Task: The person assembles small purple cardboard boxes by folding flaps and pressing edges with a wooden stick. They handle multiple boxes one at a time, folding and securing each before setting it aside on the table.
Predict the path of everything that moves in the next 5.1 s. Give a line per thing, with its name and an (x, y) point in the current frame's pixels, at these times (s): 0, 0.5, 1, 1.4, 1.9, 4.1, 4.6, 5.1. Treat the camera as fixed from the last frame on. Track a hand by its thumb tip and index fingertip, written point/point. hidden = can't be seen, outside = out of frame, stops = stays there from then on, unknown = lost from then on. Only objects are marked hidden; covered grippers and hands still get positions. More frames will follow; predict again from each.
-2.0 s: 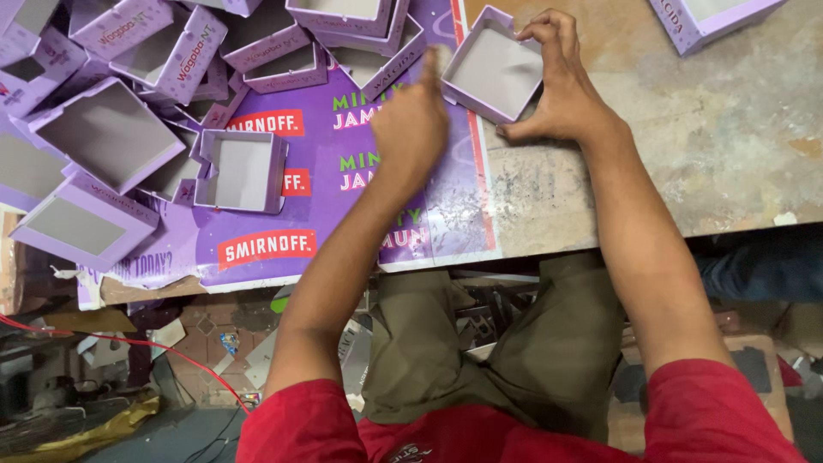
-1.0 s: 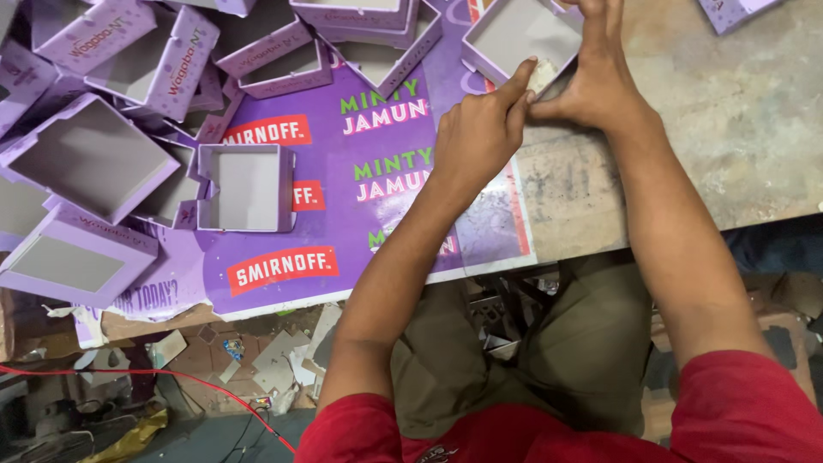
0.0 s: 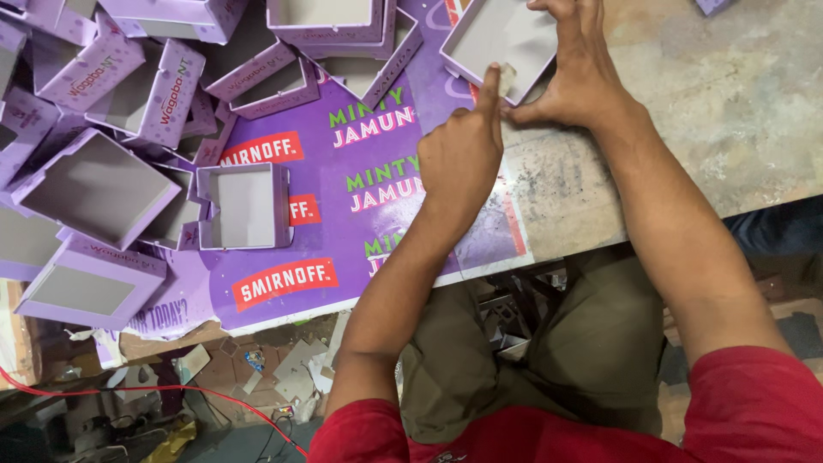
small purple cardboard box: (500, 44) (502, 44) (502, 49) (505, 53) (554, 7) hidden hidden hidden
small purple cardboard box: (714, 5) (714, 5) (714, 5) (714, 5) (714, 5) (714, 5) (559, 15) (584, 65)
flat wooden stick: (505, 81) (515, 88) (427, 44) (446, 54) (514, 71) (484, 47) (474, 45) (439, 100)
left hand: (498, 111)/(492, 69) (505, 112)/(502, 72) (425, 63)/(415, 22) (444, 69)/(438, 31) (503, 93)/(495, 54) (479, 68)/(457, 47) (473, 64)/(448, 45) (519, 100)/(532, 71)
right hand: (504, 109)/(539, 10) (506, 109)/(542, 11) (510, 116)/(537, 15) (511, 118)/(538, 18) (548, 66)/outside unknown

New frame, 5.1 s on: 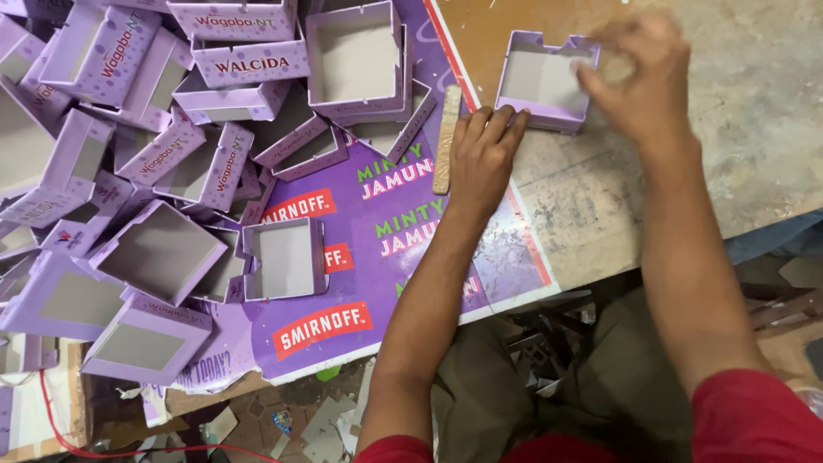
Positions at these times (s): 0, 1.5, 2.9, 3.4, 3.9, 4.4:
small purple cardboard box: (547, 81) (543, 91) (520, 115) (530, 103) (531, 132) (552, 106)
flat wooden stick: (446, 139) (446, 139) (446, 139) (446, 139) (446, 139) (452, 102)
left hand: (513, 131)/(522, 105) (527, 123)/(530, 116) (520, 129)/(528, 121) (521, 134)/(523, 133) (506, 130)/(517, 110) (463, 125)/(435, 101)
right hand: (581, 69)/(587, 49) (556, 133)/(547, 119) (562, 132)/(549, 115) (548, 140)/(544, 134) (549, 144)/(550, 125) (562, 98)/(623, 43)

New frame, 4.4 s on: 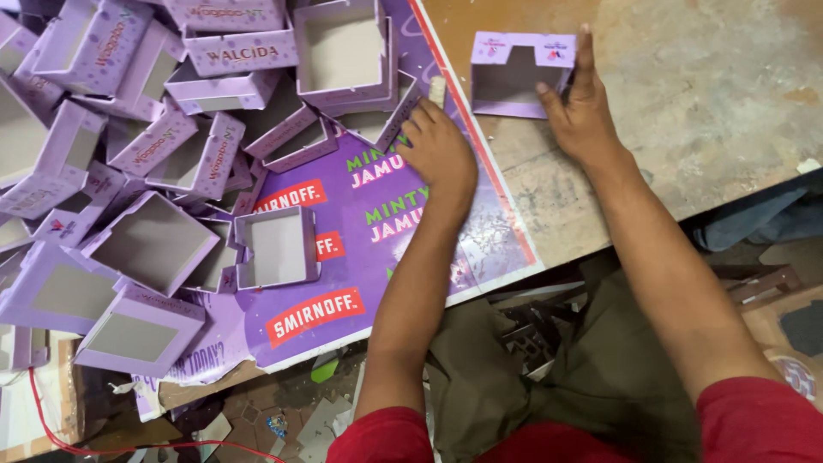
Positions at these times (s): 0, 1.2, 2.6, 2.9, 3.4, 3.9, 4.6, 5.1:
flat wooden stick: (436, 95) (476, 76) (543, 102) (544, 106) (466, 85) (474, 86) (459, 67) (479, 58)
left hand: (446, 117)/(420, 94) (474, 98)/(467, 61) (536, 126)/(534, 88) (536, 128)/(531, 91) (461, 118)/(455, 80) (477, 110)/(471, 74) (457, 87)/(447, 67) (469, 70)/(465, 38)
right hand: (538, 86)/(590, 29) (537, 129)/(562, 69) (530, 132)/(576, 53) (532, 132)/(576, 55) (528, 136)/(575, 60) (527, 136)/(574, 64) (506, 125)/(514, 113) (540, 102)/(527, 101)

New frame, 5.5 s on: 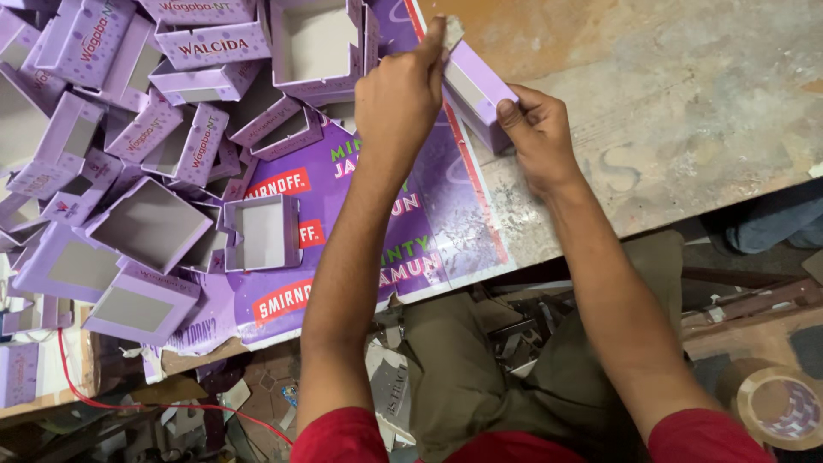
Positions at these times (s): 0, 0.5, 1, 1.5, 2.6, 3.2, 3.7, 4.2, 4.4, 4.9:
small purple cardboard box: (478, 94) (459, 91) (452, 109) (460, 124) (443, 106) (434, 107) (432, 104) (438, 103) (440, 101) (426, 106)
flat wooden stick: (451, 35) (420, 46) (404, 111) (421, 121) (463, 138) (442, 125) (425, 114) (441, 172) (418, 187) (418, 187)
left hand: (446, 57)/(446, 21) (414, 76)/(413, 41) (417, 117)/(389, 91) (433, 139)/(392, 100) (447, 155)/(446, 144) (439, 161)/(441, 152) (418, 144)/(415, 134) (415, 170)/(418, 152) (399, 144)/(415, 113) (422, 120)/(423, 122)
right hand: (502, 104)/(484, 91) (483, 121)/(472, 109) (458, 169)/(449, 160) (466, 129)/(490, 85) (462, 134)/(470, 97) (455, 137)/(465, 99) (454, 134)/(464, 96) (464, 128)/(474, 89) (462, 128)/(473, 88) (450, 139)/(461, 98)

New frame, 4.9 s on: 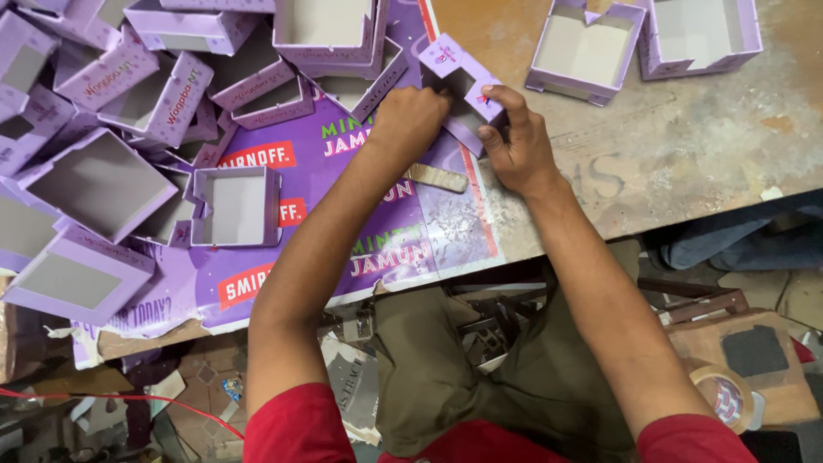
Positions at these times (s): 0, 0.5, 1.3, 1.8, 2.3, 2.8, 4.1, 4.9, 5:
small purple cardboard box: (457, 90) (468, 86) (457, 93) (471, 91) (469, 91) (462, 94) (484, 104) (472, 100) (472, 103)
flat wooden stick: (430, 176) (430, 176) (430, 176) (430, 176) (430, 176) (430, 176) (430, 176) (381, 146) (390, 136)
left hand: (435, 108)/(435, 110) (431, 106)/(438, 89) (430, 103)/(427, 120) (443, 105)/(436, 126) (456, 110)/(441, 129) (469, 147)/(450, 156) (416, 125)/(422, 114) (368, 155)/(369, 145) (376, 147)/(377, 132)
right hand: (477, 127)/(491, 87) (480, 123)/(495, 83) (475, 128)/(487, 89) (489, 125)/(501, 86) (481, 127)/(496, 90) (477, 127)/(492, 90) (540, 79)/(529, 76) (522, 85)/(521, 83) (516, 89)/(516, 85)

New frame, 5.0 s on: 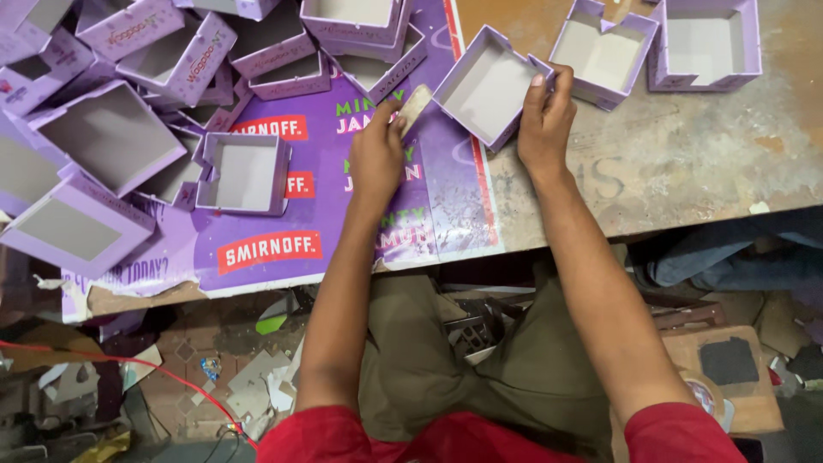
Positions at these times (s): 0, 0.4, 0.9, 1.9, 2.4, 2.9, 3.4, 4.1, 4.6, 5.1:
small purple cardboard box: (602, 50) (602, 50) (602, 50) (602, 50) (602, 50) (573, 82) (595, 91) (597, 106) stops
flat wooden stick: (410, 112) (479, 153) (433, 116) (423, 105) (417, 108) (419, 107) (446, 106) (549, 119) hidden hidden
left hand: (393, 122)/(396, 108) (448, 167)/(461, 145) (413, 140)/(416, 113) (402, 131)/(393, 105) (408, 130)/(399, 103) (412, 122)/(402, 105) (441, 124)/(437, 114) (516, 142)/(543, 111) (541, 152)/(561, 125) (524, 118)/(546, 88)
right hand: (538, 76)/(537, 74) (529, 81)/(533, 71) (526, 82)/(534, 69) outside (489, 56)/(497, 35) (595, 108)/(614, 113) (614, 134)/(655, 90) (610, 139)/(627, 118) stops

